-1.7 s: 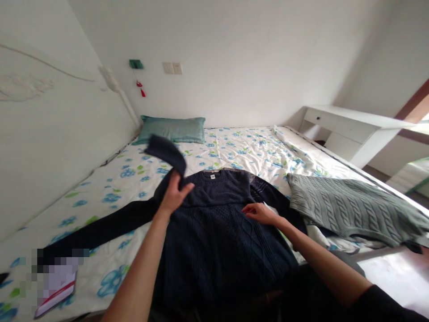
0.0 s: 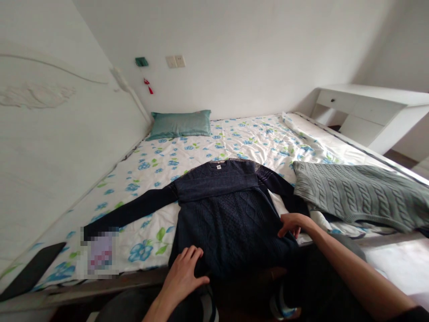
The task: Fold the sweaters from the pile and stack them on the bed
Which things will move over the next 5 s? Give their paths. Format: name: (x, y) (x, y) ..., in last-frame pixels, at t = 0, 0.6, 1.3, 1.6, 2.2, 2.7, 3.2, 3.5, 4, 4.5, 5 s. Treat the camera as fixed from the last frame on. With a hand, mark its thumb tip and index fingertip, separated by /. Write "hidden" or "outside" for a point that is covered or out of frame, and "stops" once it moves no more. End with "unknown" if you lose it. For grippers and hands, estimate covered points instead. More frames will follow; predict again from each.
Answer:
navy cable-knit sweater: (227, 215) (228, 219) (225, 213) (225, 214) (229, 214) (230, 209) (232, 200) (232, 207) (234, 206) (235, 210) (236, 212)
left hand: (204, 271)/(203, 259) (181, 285)/(181, 285) (186, 191)/(184, 193) (185, 187)/(184, 186) (197, 184)/(194, 182) (199, 162)/(196, 161) (185, 193)/(181, 190) (186, 197)/(186, 198) (200, 236)/(197, 223) (196, 227)/(197, 228) (182, 222)/(181, 224)
right hand: (279, 241)/(282, 232) (302, 246)/(308, 241) (257, 181)/(260, 176) (248, 178)/(254, 172) (260, 175)/(261, 172) (257, 157)/(259, 154) (275, 184)/(276, 181) (277, 191)/(275, 188) (286, 240)/(283, 229) (292, 226)/(285, 224) (295, 216)/(291, 215)

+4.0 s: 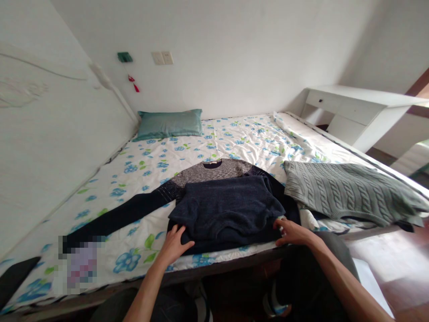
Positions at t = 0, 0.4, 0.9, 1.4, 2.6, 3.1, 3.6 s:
navy cable-knit sweater: (227, 209) (227, 213) (228, 215) (228, 213) (230, 213) (230, 218) (229, 218)
left hand: (192, 241)/(189, 228) (187, 233)/(188, 234) (172, 229)/(171, 230) unknown
right hand: (278, 241)/(275, 230) (283, 227)/(276, 226) (287, 217)/(283, 216) (265, 204)/(268, 199) (261, 196)/(264, 197) (267, 211)/(271, 209) (272, 209)/(274, 205)

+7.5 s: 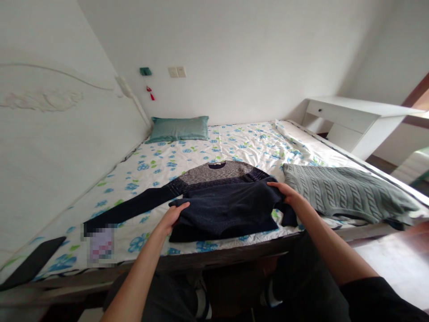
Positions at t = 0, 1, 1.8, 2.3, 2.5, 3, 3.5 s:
navy cable-knit sweater: (227, 207) (349, 146) (342, 186) stops
navy sweater with speckled gray yoke: (219, 174) (219, 174) (219, 174) (220, 202) (220, 208) (221, 207) (220, 218)
left hand: (193, 204)/(191, 206) (279, 149)/(278, 150) (204, 235)/(213, 226) (198, 235)/(202, 235) (203, 245)/(205, 241) (207, 237)/(210, 234) (196, 290)/(202, 283)
right hand: (267, 185)/(266, 186) (414, 145)/(409, 152) (283, 208)/(286, 204) (292, 202)/(286, 195) (314, 172)/(309, 166) (316, 184)/(314, 180) (262, 236)/(258, 235)

